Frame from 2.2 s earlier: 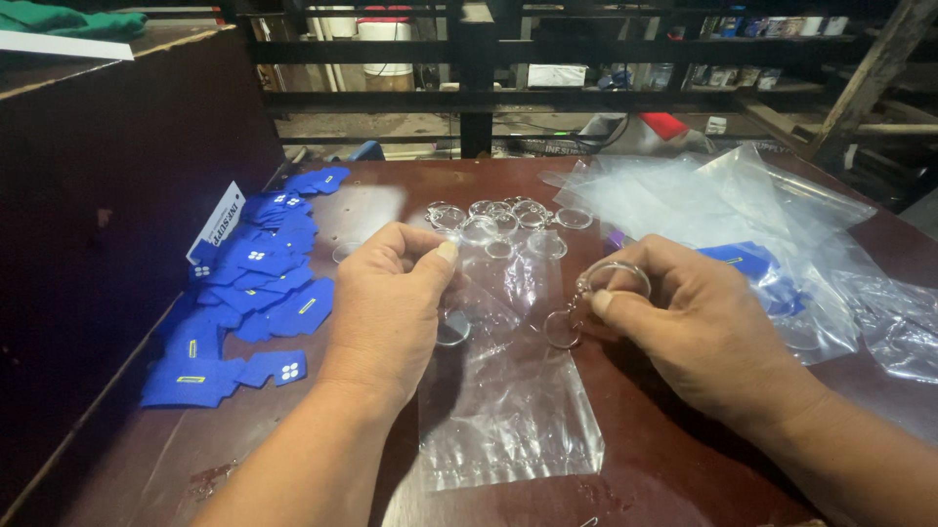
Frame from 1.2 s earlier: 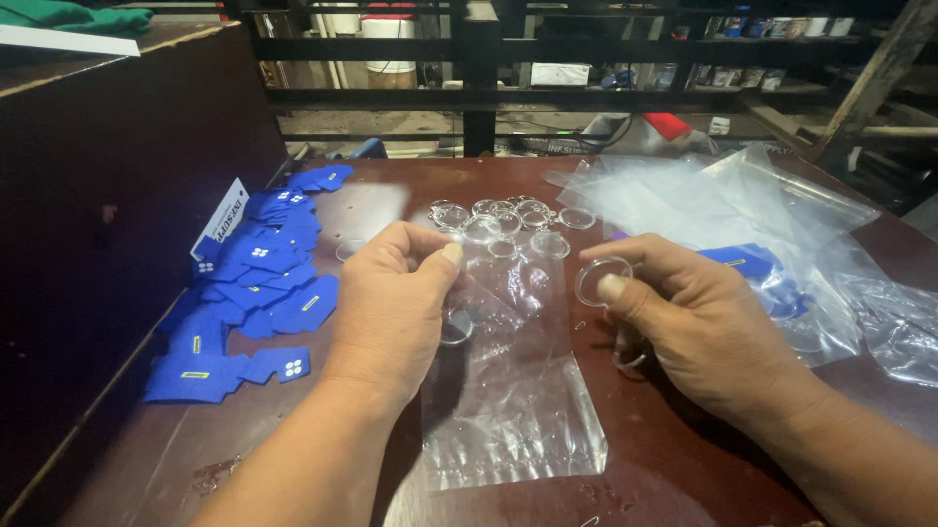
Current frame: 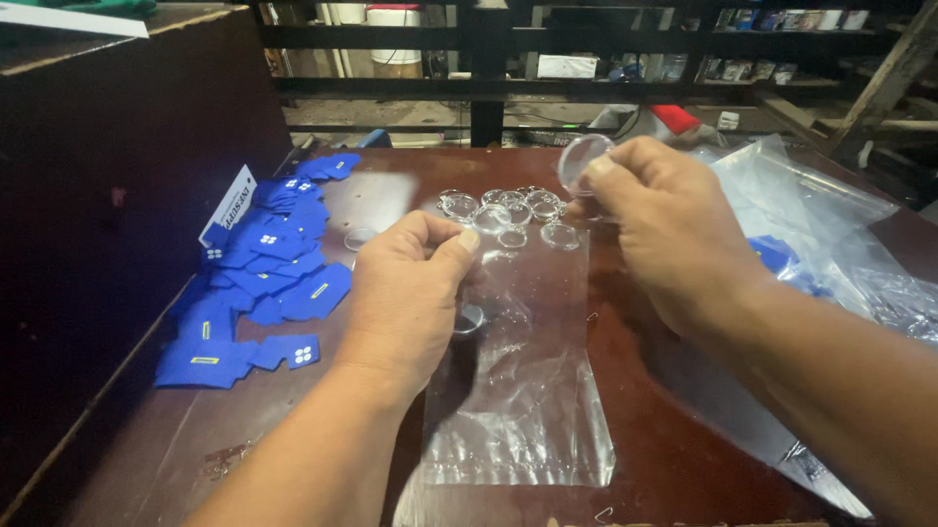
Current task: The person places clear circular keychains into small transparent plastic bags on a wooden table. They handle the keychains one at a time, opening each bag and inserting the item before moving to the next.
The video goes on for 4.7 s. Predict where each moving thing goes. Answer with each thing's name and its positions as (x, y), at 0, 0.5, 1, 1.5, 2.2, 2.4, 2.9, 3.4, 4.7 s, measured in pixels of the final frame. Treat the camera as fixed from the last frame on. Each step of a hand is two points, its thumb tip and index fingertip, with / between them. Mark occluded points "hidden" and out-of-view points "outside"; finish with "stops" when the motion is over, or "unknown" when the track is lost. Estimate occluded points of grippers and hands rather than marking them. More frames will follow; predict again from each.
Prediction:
clear round keychain with metal ring: (586, 165) (548, 207) (563, 222) (550, 234) (553, 268) (551, 267) (552, 262) (522, 281) (526, 293)
right hand: (595, 162)/(579, 192) (559, 211)/(553, 231) (573, 216)/(556, 242) (559, 226)/(548, 255) (558, 235)/(532, 233) (553, 246)/(534, 226) (568, 288)/(530, 216) (565, 185)/(534, 168) (538, 264)/(527, 275)

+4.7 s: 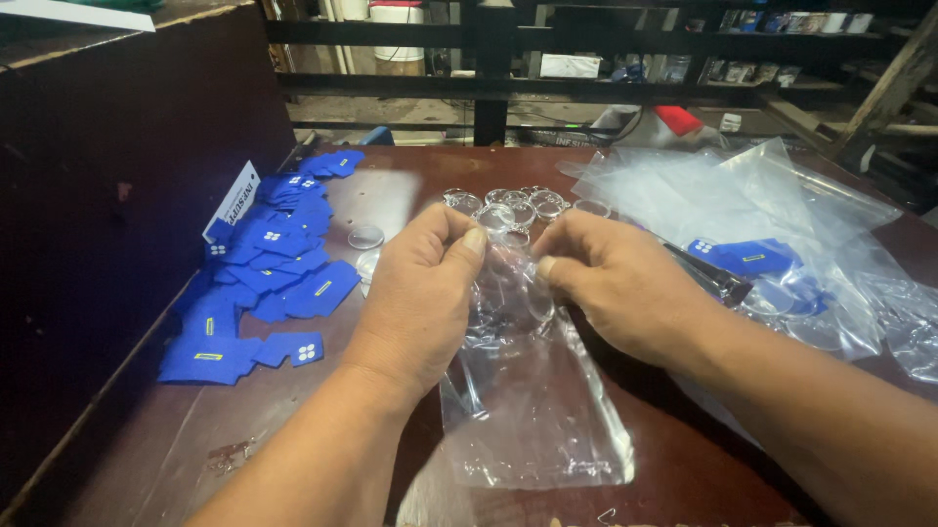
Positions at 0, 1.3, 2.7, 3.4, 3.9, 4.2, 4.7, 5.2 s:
small transparent plastic bag: (528, 369) (522, 357) (511, 370) (508, 363) (513, 376) (515, 379) (519, 368) (556, 386)
clear round keychain with metal ring: (531, 293) (546, 272) (536, 307) (548, 323) (555, 334) (550, 326) (548, 313) (555, 319)
left hand: (479, 235)/(480, 260) (473, 232)/(479, 251) (475, 232)/(485, 254) (476, 234)/(483, 260) (519, 269)/(490, 267) (506, 259)/(486, 270) (491, 245)/(478, 252) (531, 278)/(507, 276)
right hand: (543, 265)/(531, 275) (555, 264)/(534, 217) (550, 286)/(524, 245) (558, 293)/(524, 256) (564, 249)/(559, 241) (558, 257)/(554, 220) (572, 245)/(580, 193) (567, 265)/(568, 241)

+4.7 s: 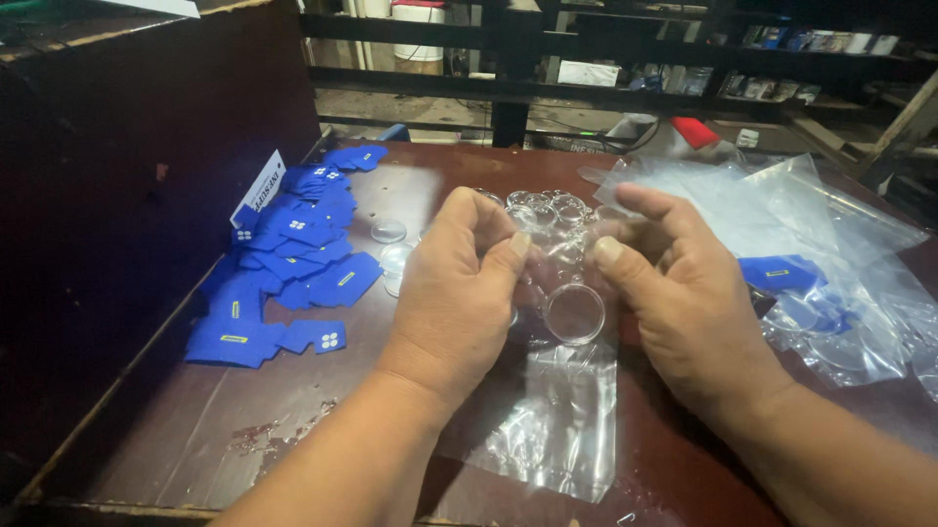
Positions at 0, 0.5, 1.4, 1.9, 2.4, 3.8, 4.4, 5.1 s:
small transparent plastic bag: (542, 366) (581, 386) (567, 403) (548, 404) (554, 404) (566, 234) (593, 298) (591, 305)
clear round keychain with metal ring: (575, 313) (582, 320) (564, 331) (564, 340) (569, 345) (567, 300) (593, 361) (587, 368)
left hand: (522, 243)/(509, 249) (560, 277)/(536, 274) (532, 274)/(561, 254) (538, 269)/(532, 263) (544, 271)/(537, 262) (521, 239)/(514, 255) (534, 248)/(539, 253) (410, 284)/(430, 272)
right hand: (602, 247)/(611, 196) (597, 266)/(600, 243) (593, 285)/(552, 246) (587, 297)/(577, 242) (593, 268)/(603, 234) (620, 243)/(612, 234) (647, 227)/(637, 243) (626, 238)/(622, 252)

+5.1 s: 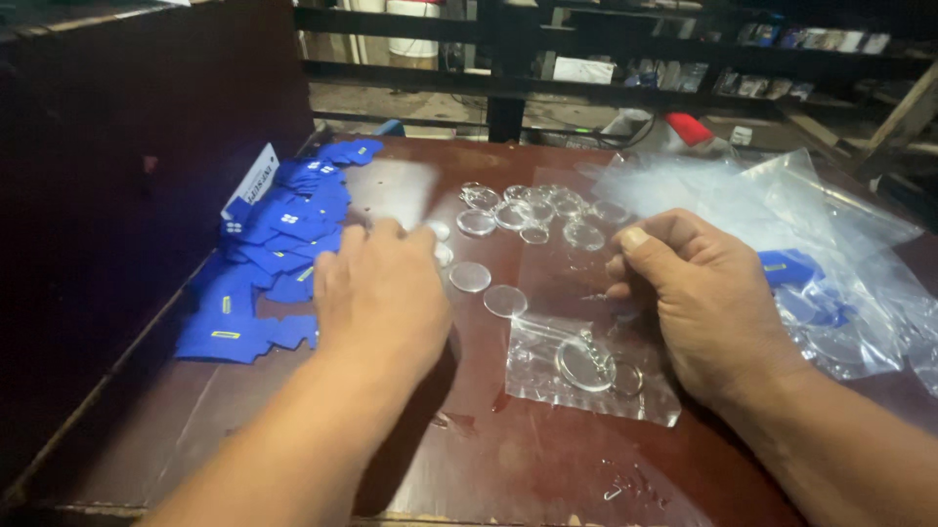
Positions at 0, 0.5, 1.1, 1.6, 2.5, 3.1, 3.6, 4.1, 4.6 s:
small transparent plastic bag: (589, 300) (592, 299) (589, 302) (589, 303) (584, 303) (589, 328) (592, 345) (586, 346) (579, 352)
clear round keychain with metal ring: (585, 363) (583, 365) (584, 365) (584, 364) (582, 366) (596, 386) (600, 394) (595, 402) (585, 410)
clear round plastic disc: hidden hidden hidden (397, 215) (454, 223) (557, 259) (576, 263) (600, 251) (604, 236)
left hand: (406, 280)/(426, 268) (428, 254)/(403, 264) (377, 244)/(384, 259) (407, 221)/(395, 225) (454, 220)/(448, 241) (547, 262)/(540, 271) (551, 269)/(558, 268) (519, 271)/(545, 215) (514, 259)/(523, 255)
right hand: (624, 232)/(620, 246) (614, 233)/(611, 256) (620, 233)/(621, 253) (615, 237)/(616, 256) (615, 242)/(611, 240) (609, 247)/(611, 207) (591, 259)/(591, 271) (609, 242)/(610, 248) (621, 232)/(614, 237)

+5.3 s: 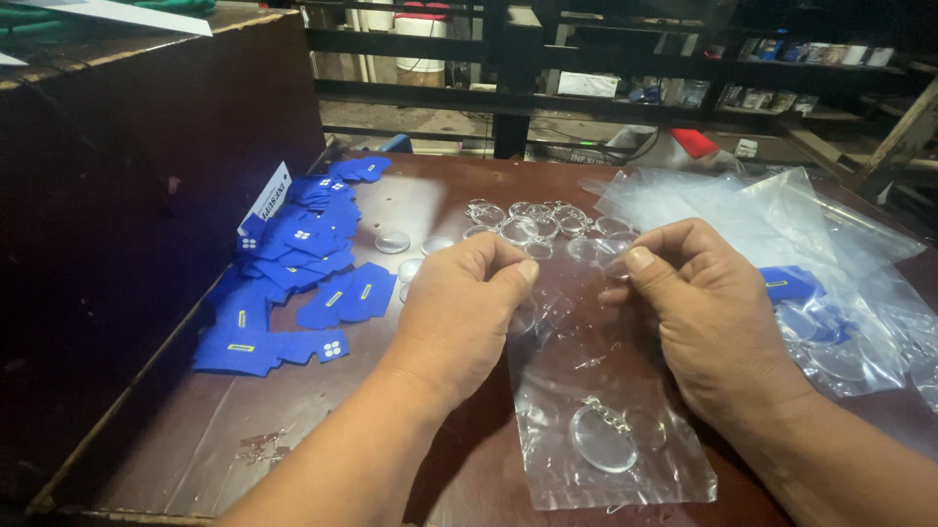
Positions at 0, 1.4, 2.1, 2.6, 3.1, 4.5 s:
clear round keychain with metal ring: (604, 438) (616, 448) (608, 443) (602, 434) (604, 437) (580, 426)
clear round plastic disc: (617, 261) (610, 254) (608, 256) (602, 263) (601, 267) (602, 279)
left hand: (527, 271)/(528, 291) (524, 269)/(525, 283) (525, 253)/(518, 282) (518, 251)/(510, 278) (520, 254)/(515, 273) (514, 255)/(512, 269)
right hand: (628, 247)/(628, 254) (622, 257)/(628, 251) (618, 257)/(621, 255) (616, 258)/(619, 261) (614, 262)/(612, 264) (611, 264)/(614, 270)

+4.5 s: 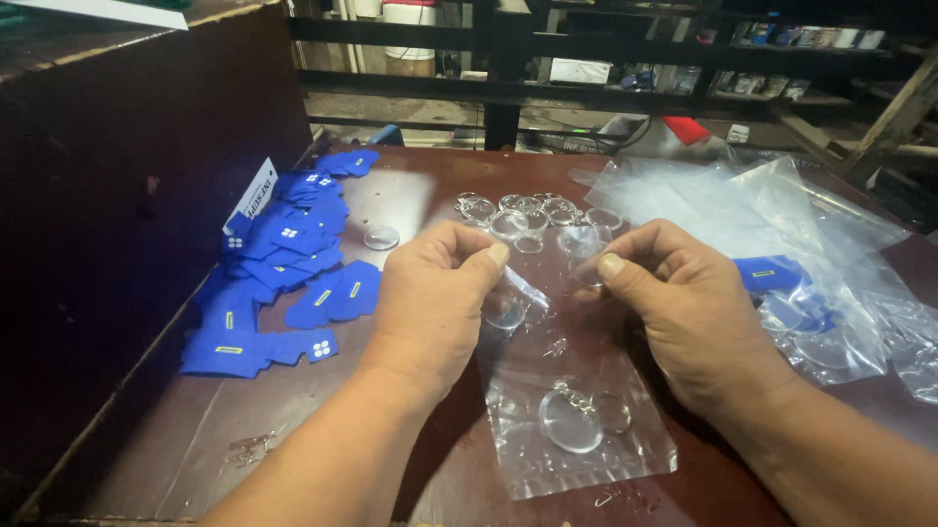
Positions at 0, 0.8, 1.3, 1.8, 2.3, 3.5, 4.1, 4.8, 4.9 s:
small transparent plastic bag: (569, 373) (569, 386) (568, 395) (563, 389) (548, 370) (558, 345) (561, 359) (576, 363) (578, 366)
clear round keychain with metal ring: (570, 420) (562, 447) (562, 452) (559, 446) (526, 420) (546, 399) (545, 408) (569, 412) (574, 414)
clear round plastic disc: (591, 274) (583, 238) (583, 255) (583, 251) (582, 245) (588, 242) (590, 246) stops
left hand: (502, 251)/(500, 265) (517, 265)/(518, 283) (520, 269)/(508, 293) (515, 267)/(514, 285) (527, 255)/(522, 275) (498, 243)/(503, 259) (516, 258)/(509, 266) (533, 261)/(531, 276) (533, 262)/(529, 275)
right hand: (600, 259)/(603, 264) (592, 233)/(588, 222) (587, 248)/(586, 252) (586, 241)/(589, 239) (590, 232)/(592, 233) (636, 207)/(627, 222) (615, 225)/(600, 239) (600, 224)/(600, 235) (592, 228)/(594, 242)

